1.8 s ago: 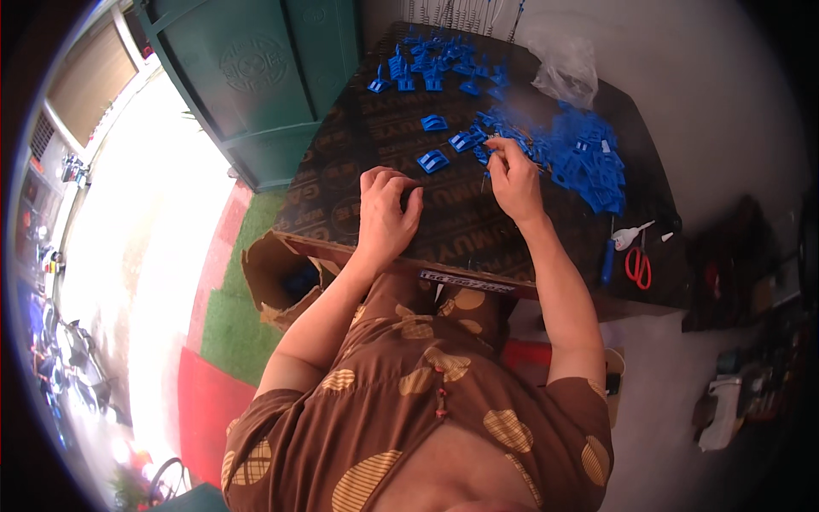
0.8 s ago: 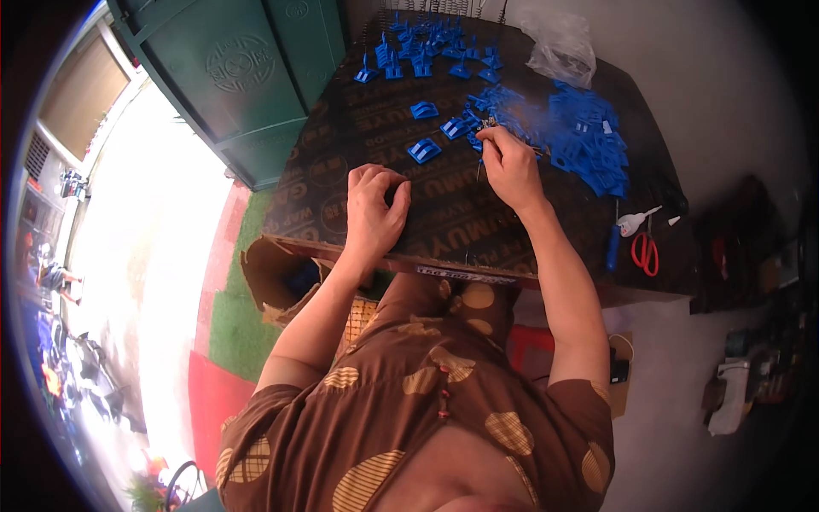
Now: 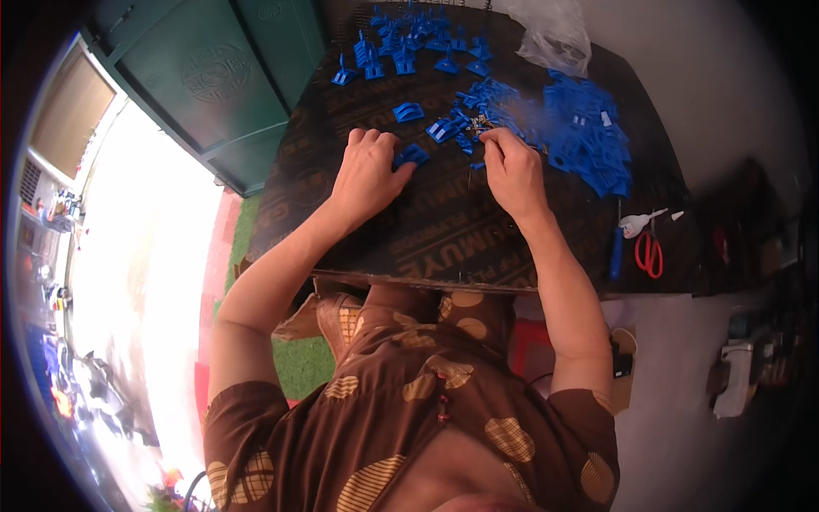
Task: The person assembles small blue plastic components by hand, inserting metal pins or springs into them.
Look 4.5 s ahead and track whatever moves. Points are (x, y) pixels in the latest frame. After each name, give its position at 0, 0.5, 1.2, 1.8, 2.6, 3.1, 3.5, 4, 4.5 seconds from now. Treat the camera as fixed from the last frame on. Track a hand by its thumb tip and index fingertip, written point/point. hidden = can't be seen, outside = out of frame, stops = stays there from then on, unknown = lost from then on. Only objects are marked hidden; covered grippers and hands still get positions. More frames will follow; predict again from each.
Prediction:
blue plastic base piece: (411, 156) (428, 148) (439, 151) (438, 187) stops
blue plastic base piece: (442, 129) (442, 129) (442, 129) (442, 129) (442, 129) (451, 129) (441, 128) (428, 127) (420, 127)
left hand: (405, 164)/(396, 144) (422, 152)/(422, 147) (430, 142)/(442, 152) (435, 200)/(428, 179) (432, 112)/(432, 110) (451, 129)/(446, 120) (417, 135)/(418, 129) (418, 123)/(418, 115) (410, 130)/(412, 119)

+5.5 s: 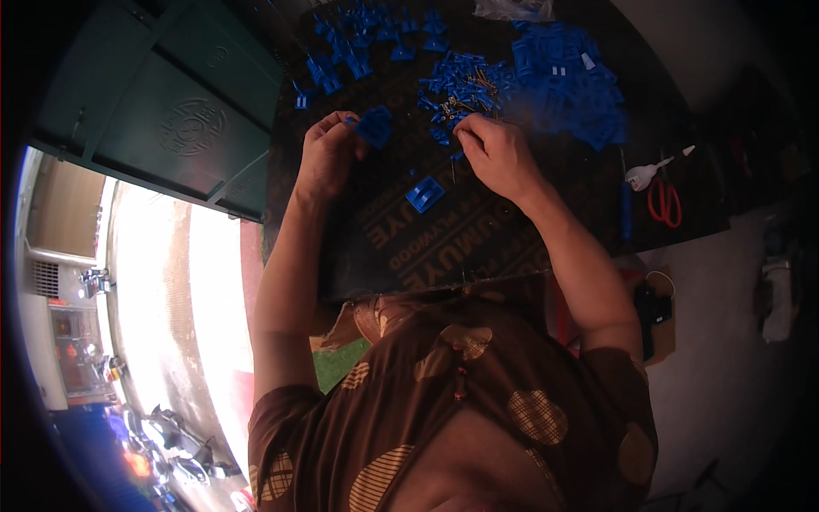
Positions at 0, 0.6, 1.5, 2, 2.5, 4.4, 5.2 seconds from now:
blue plastic base piece: (374, 131) (393, 145) (388, 145) (396, 143) stops
left hand: (354, 123)/(359, 120) (380, 145)/(377, 130) (365, 126)/(370, 123) (369, 128)/(372, 126) (406, 151)/(390, 91) (420, 209)/(417, 182) (425, 208)/(418, 182)
right hand: (462, 133)/(462, 135) (411, 150)/(411, 131) (402, 151)/(407, 137) (437, 120)/(439, 113) (410, 136)/(411, 128) (436, 184)/(434, 172) (430, 183)/(430, 176)

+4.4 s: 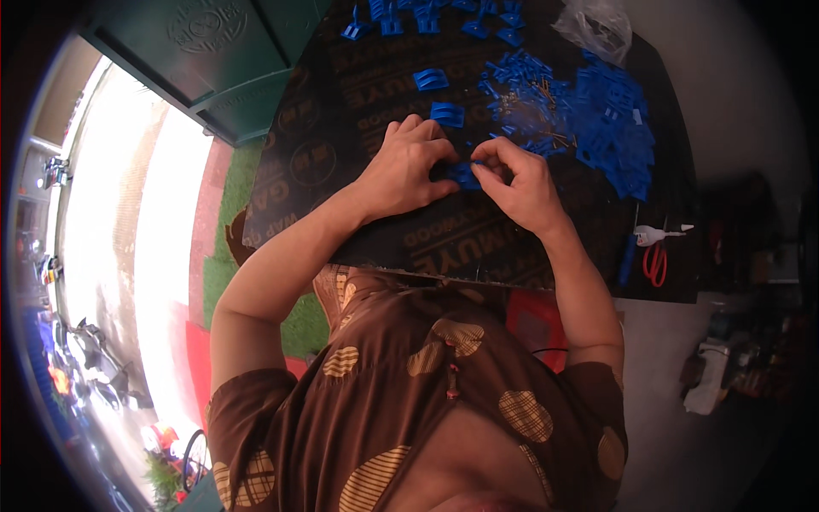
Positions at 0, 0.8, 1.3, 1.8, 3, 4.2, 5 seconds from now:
blue plastic base piece: (465, 177) (463, 176) (461, 174) (461, 168) (474, 173) (480, 169) (469, 142)
small blue plastic stem: hidden (466, 163) (468, 159) (475, 151) (486, 148) (491, 144) (477, 120)
left hand: (445, 189)/(452, 161) (451, 191)/(453, 162) (448, 191)/(449, 158) (442, 186)/(442, 156) (468, 177)/(474, 160) (465, 159)/(479, 160) (454, 139)/(467, 136)
right hand: (476, 172)/(479, 159) (471, 168)/(474, 162) (471, 165)/(472, 154) (482, 160)/(482, 148) (484, 150)/(485, 146) (493, 144)/(486, 142) (483, 151)/(479, 145)

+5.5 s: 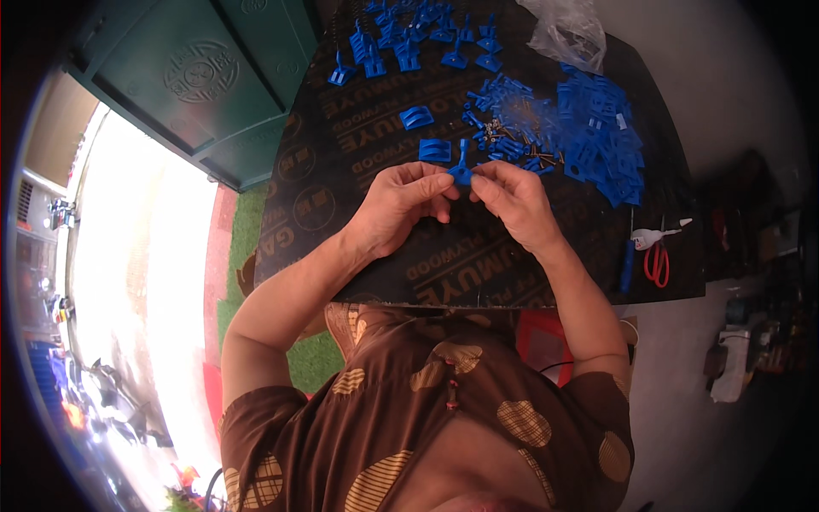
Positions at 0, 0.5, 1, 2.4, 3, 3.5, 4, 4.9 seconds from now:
blue plastic base piece: (461, 175) (459, 176) (459, 177) (459, 178) (460, 178) (459, 177) (457, 174) (448, 164)
small blue plastic stem: (463, 151) (460, 152) (460, 152) (460, 153) (459, 153) (458, 153) (453, 149) (441, 140)
left hand: (442, 178)/(452, 179) (448, 185)/(448, 182) (448, 185)/(447, 181) (446, 185)/(448, 182) (445, 182)/(449, 179) (446, 185)/(449, 181) (444, 183)/(444, 177) (431, 173)/(436, 170)
right hand: (473, 181)/(468, 183) (476, 178)/(469, 177) (477, 178)/(466, 175) (475, 180)/(467, 179) (474, 180)/(468, 178) (475, 181)/(467, 178) (484, 170)/(470, 168) (566, 134)/(559, 124)

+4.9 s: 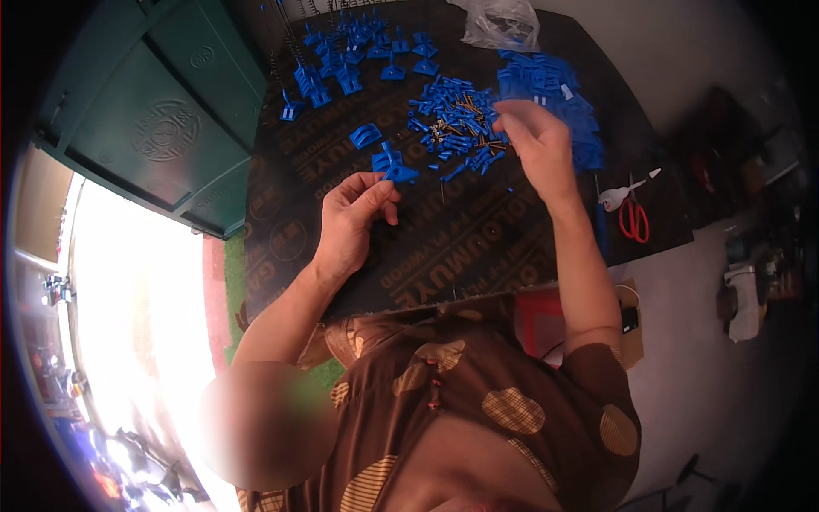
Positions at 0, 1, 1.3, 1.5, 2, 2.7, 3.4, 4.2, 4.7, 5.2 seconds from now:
blue plastic base piece: (399, 173) (390, 167) (388, 166) (389, 166) (395, 167) (400, 173) (416, 190) (400, 187) (395, 189) (416, 210)
small blue plastic stem: (388, 152) (377, 150) (376, 148) (377, 149) (381, 148) (388, 152) (390, 192) (386, 172) (406, 180) (426, 187)
thin brass metal pin: hidden hidden hidden hidden (424, 166) (435, 184) (443, 196) (419, 204) (439, 191) (436, 199)
left hand: (384, 184)/(390, 181) (375, 178)/(380, 177) (374, 178)/(379, 177) (376, 176)/(380, 177) (382, 178)/(386, 177) (385, 186)/(393, 179) (399, 205)/(404, 183) (395, 192)/(401, 192) (385, 188)/(397, 194) (405, 202)/(418, 210)
right hand: (506, 117)/(498, 110) (506, 147)/(506, 143) (512, 143)/(512, 142) (509, 131)/(511, 130) (431, 173)/(434, 168) (442, 176)/(447, 172) (445, 180)/(432, 184) (423, 186)/(423, 190) (439, 175)/(428, 174) (435, 180)/(425, 184)

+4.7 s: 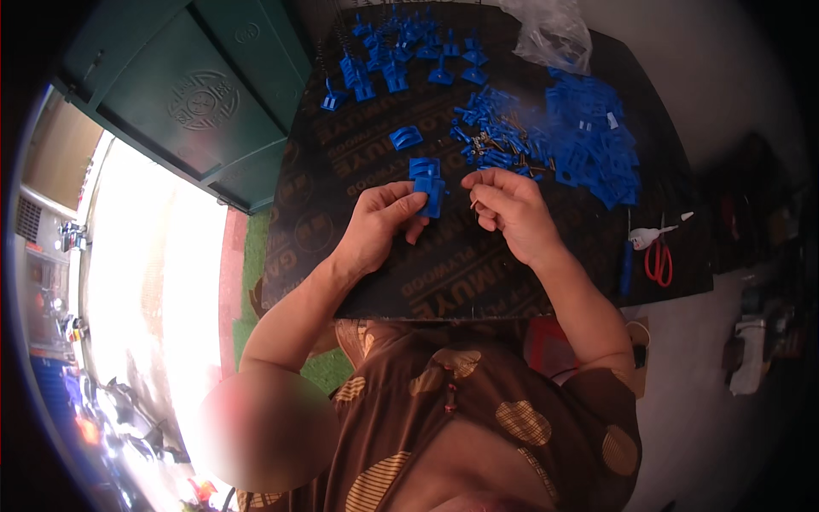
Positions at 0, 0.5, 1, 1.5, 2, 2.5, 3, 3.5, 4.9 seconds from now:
blue plastic base piece: (429, 197) (447, 221) (446, 216) (445, 213) (442, 214) (441, 214) (443, 201) (430, 176) (444, 191)
small blue plastic stem: (442, 189) (461, 200) (457, 202) (454, 202) (451, 204) (446, 196) (442, 187) (420, 156) (444, 172)
thin brass metal pin: (473, 205) (469, 212) (465, 215) (462, 217) (459, 220) (457, 221) (466, 204) (464, 190) (454, 197)
left hand: (419, 195)/(430, 202) (438, 212)/(449, 220) (439, 210)/(449, 209) (448, 233)/(449, 201) (445, 231)/(439, 207) (446, 230)/(439, 208) (439, 217)/(437, 195) (414, 186)/(428, 175) (435, 209)/(438, 186)
right hand: (475, 189)/(464, 186) (470, 194)/(459, 195) (465, 197)/(463, 198) (463, 202)/(463, 199) (460, 207)/(464, 199) (458, 207)/(463, 200) (469, 190)/(472, 182) (479, 188)/(472, 183) (462, 206)/(467, 203)

